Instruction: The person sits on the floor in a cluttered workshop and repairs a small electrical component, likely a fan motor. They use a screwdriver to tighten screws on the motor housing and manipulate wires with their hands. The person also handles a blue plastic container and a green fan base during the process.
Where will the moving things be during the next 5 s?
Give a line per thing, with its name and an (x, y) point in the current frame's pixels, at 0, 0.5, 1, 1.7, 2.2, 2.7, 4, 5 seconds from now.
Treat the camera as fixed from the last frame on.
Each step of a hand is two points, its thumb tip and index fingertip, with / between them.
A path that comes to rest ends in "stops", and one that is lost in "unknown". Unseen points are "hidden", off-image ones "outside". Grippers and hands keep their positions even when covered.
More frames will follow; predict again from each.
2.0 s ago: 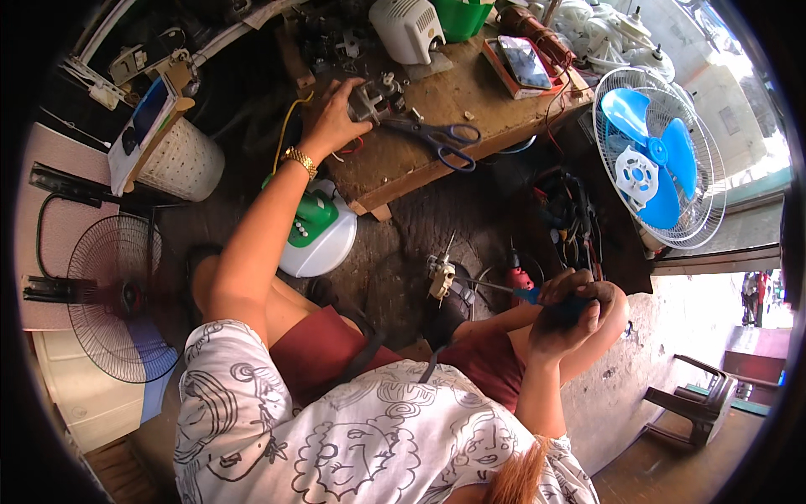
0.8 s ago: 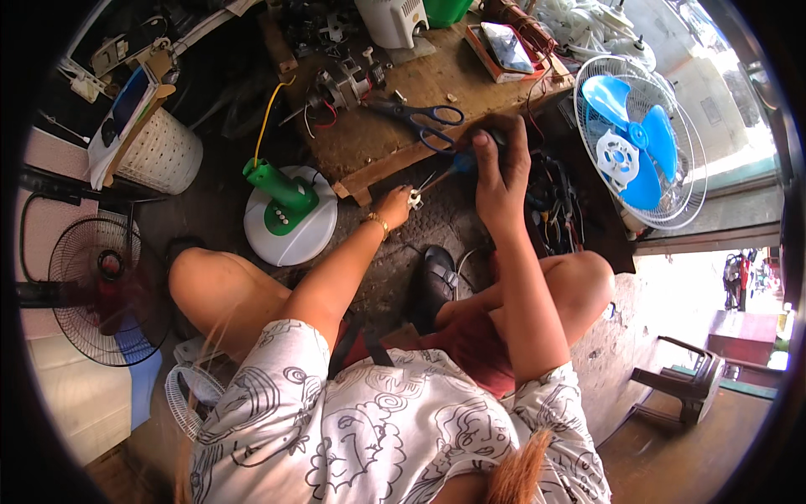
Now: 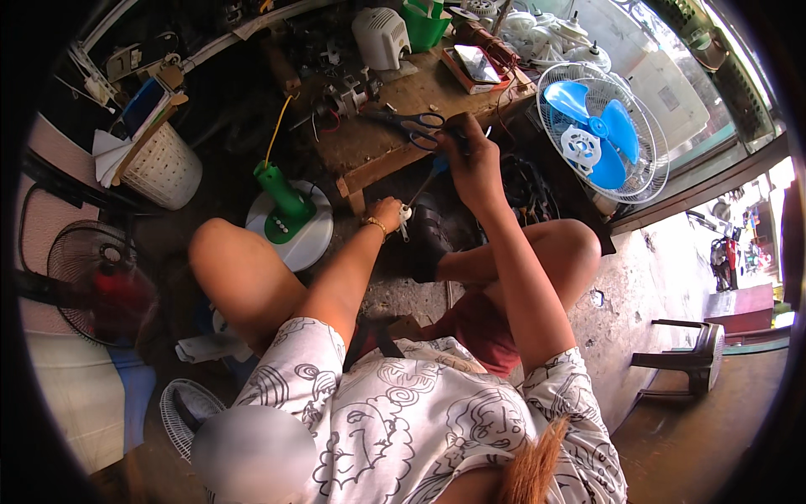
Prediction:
motor housing with white gearbox: (404, 217) (401, 218) (386, 219) stops
long blue-handled screwdriver: (440, 165) (432, 156) (403, 129) (420, 147) (389, 134) (394, 132) (407, 143) hidden
claw hammer: hidden hidden hidden (537, 179) (516, 103) (422, 75) (432, 104) hidden
left hand: (402, 219)/(400, 207) (395, 216)/(400, 212) (424, 168)/(412, 132) (449, 155)/(430, 148) (417, 129)/(404, 138) (421, 125)/(410, 135) (431, 135)/(420, 143) (434, 153)/(429, 130)
right hand: (440, 136)/(445, 128) (441, 100)/(436, 108) (425, 139)/(421, 111) (536, 189)/(539, 186) (525, 122)/(518, 121) (458, 80)/(462, 77) (466, 109)/(468, 101) (384, 98)/(393, 118)

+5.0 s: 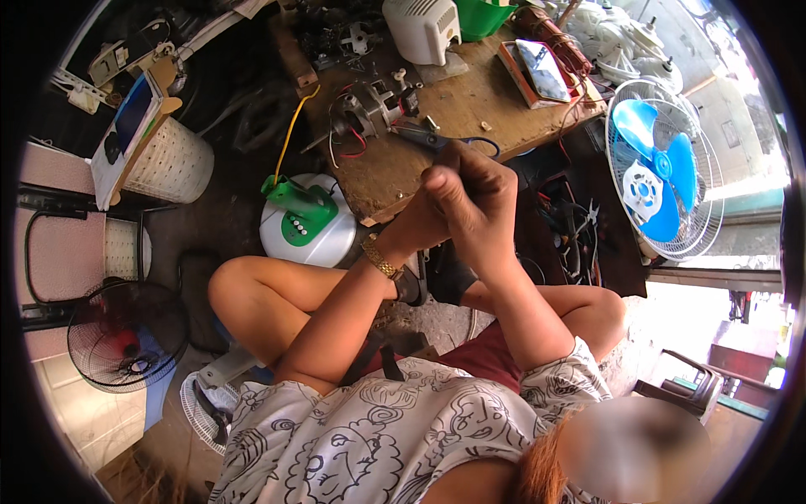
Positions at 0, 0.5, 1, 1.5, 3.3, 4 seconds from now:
left hand: (482, 209)/(480, 176) (468, 193)/(457, 175) (469, 186)/(459, 170) (468, 176)/(455, 165) (474, 218)/(468, 191) (522, 244)/(511, 207)
right hand: (427, 174)/(438, 193) (415, 171)/(439, 197) (433, 145)/(427, 170) (428, 141)/(439, 182) (463, 157)/(455, 174) (489, 210)/(489, 198)

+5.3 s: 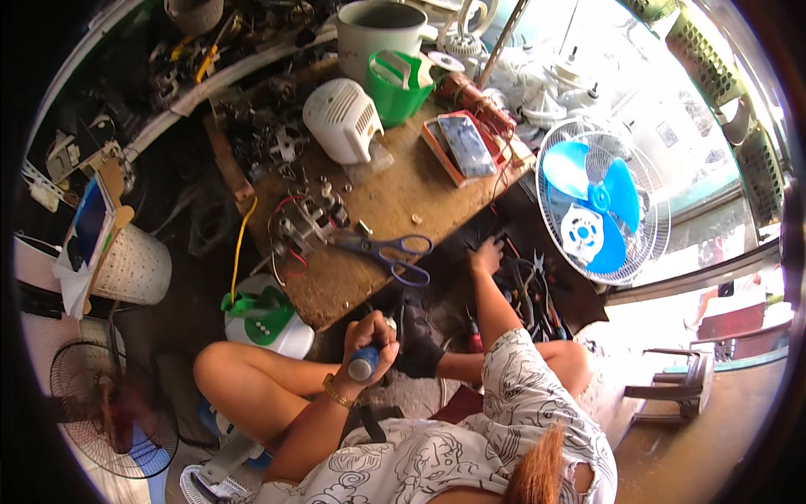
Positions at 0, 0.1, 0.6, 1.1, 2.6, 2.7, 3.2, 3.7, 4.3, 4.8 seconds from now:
long blue-handled screwdriver: (365, 362) (363, 358) (385, 363) (380, 334) (417, 303) (422, 305) (423, 314) (416, 315) stops
claw hammer: hidden hidden hidden (511, 270) (487, 336) (706, 379) (459, 378) (465, 312) (459, 310) (528, 266)
red and black test lead wires: (499, 189) (503, 196) (508, 140) (493, 141) stops
left hand: (396, 341)/(380, 343) (396, 338)/(379, 339) (420, 343)/(400, 343) (421, 344)/(393, 335) (437, 313)/(426, 294) (444, 320)/(435, 303) (448, 320)/(434, 310) (440, 319)/(431, 305) (438, 316)/(427, 295) (442, 318)/(429, 311)
right hand: (466, 248)/(490, 240) (479, 241)/(492, 241) (513, 90)/(500, 104) (511, 274)/(529, 263) (480, 366)/(488, 343) (598, 427)/(563, 382) (530, 368)/(528, 350) (468, 332)/(478, 307) (463, 331)/(460, 314) (534, 270)/(537, 264)

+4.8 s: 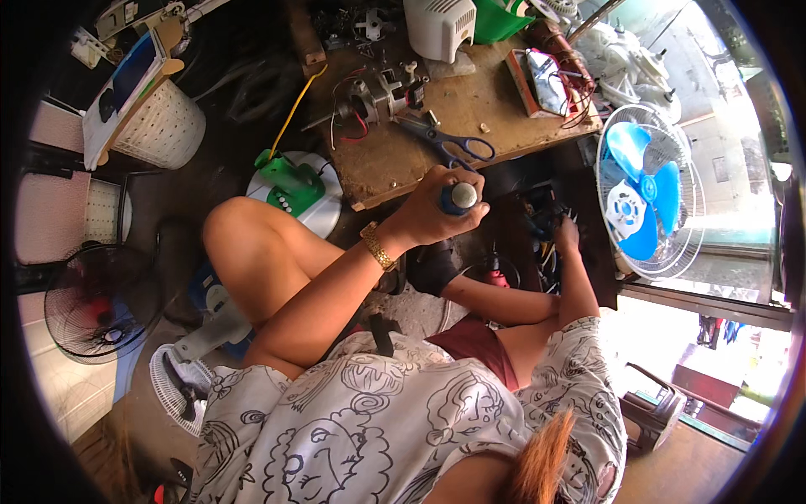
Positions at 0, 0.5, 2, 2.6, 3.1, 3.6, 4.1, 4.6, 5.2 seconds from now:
long blue-handled screwdriver: (458, 199) hidden (424, 201) (247, 164) (250, 164) (517, 261) (604, 313) (577, 258) (531, 249)
left hand: (483, 213)/(472, 203) (475, 220)/(479, 187) (471, 226)/(472, 220) (487, 265)/(486, 243) (496, 233)/(478, 219) (427, 254)/(421, 225) (369, 255)/(369, 217) (353, 258)/(352, 217) (385, 241)/(386, 217)
right hand: (556, 219)/(560, 215) (426, 190)/(422, 166) (472, 197)/(465, 210) (474, 262)/(478, 247) (475, 266)/(467, 234) (580, 254)/(575, 225) (575, 332)/(579, 324) (552, 279)/(559, 273) (562, 283)/(574, 280)

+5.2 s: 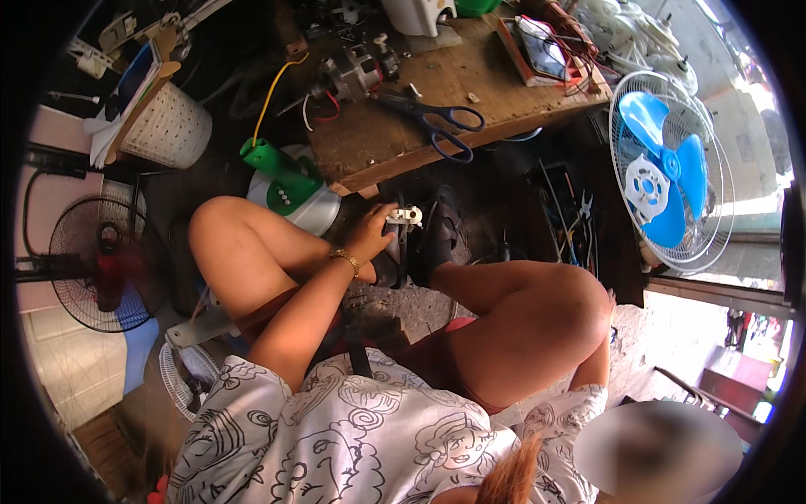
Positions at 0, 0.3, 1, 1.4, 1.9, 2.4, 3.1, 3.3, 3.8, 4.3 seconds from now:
dark-handled screwdriver: hidden hidden (461, 218) (447, 204) (425, 200) (438, 204) (447, 208) (446, 218) (459, 226) (465, 221)
left hand: (395, 233)/(397, 207) (402, 236)/(398, 224) (417, 236)/(415, 214) (415, 237)/(415, 215) (416, 231)/(407, 197) (399, 204)/(416, 175) (462, 220)/(464, 210) (461, 227)/(460, 217) (478, 230)/(470, 215) (462, 252)/(465, 243)
right hand: (594, 295)/(608, 292) (626, 311)/(634, 303) (486, 227)/(481, 211) (458, 203)/(474, 209) (428, 201)/(447, 195) (447, 216)/(456, 205) (424, 224)/(446, 210) (437, 226)/(447, 206) (439, 226)/(459, 224) (439, 223)/(447, 223)

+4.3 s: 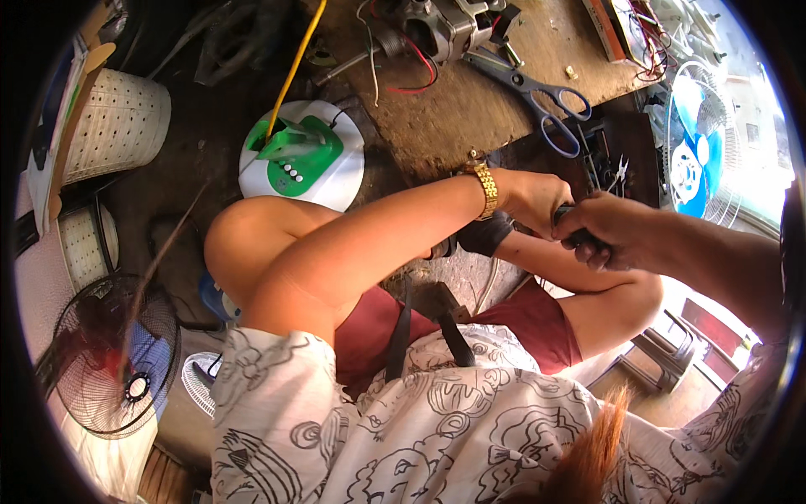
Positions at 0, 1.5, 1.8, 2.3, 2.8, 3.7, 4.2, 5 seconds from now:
motor housing with white gearbox: (475, 160) (467, 181) (457, 173) (451, 164) (453, 175) (456, 184) (446, 183) (449, 183)
dark-handled screwdriver: (567, 222) (565, 191) (563, 195) (546, 190) (550, 200) (560, 194) (545, 198) (549, 211)
left hand: (554, 247)/(552, 234) (474, 196)/(459, 170) (458, 188)/(454, 162) (456, 176)/(449, 152) (463, 185)/(457, 164) (464, 191)/(458, 171) (458, 185)/(450, 164) (461, 181)/(457, 166)
right hand: (553, 233)/(563, 234) (564, 190)/(577, 168) (581, 195)/(562, 168) (571, 177)/(541, 161) (577, 183)/(551, 167) (563, 195)/(554, 169) (547, 200)/(550, 165) (547, 215)/(553, 170)

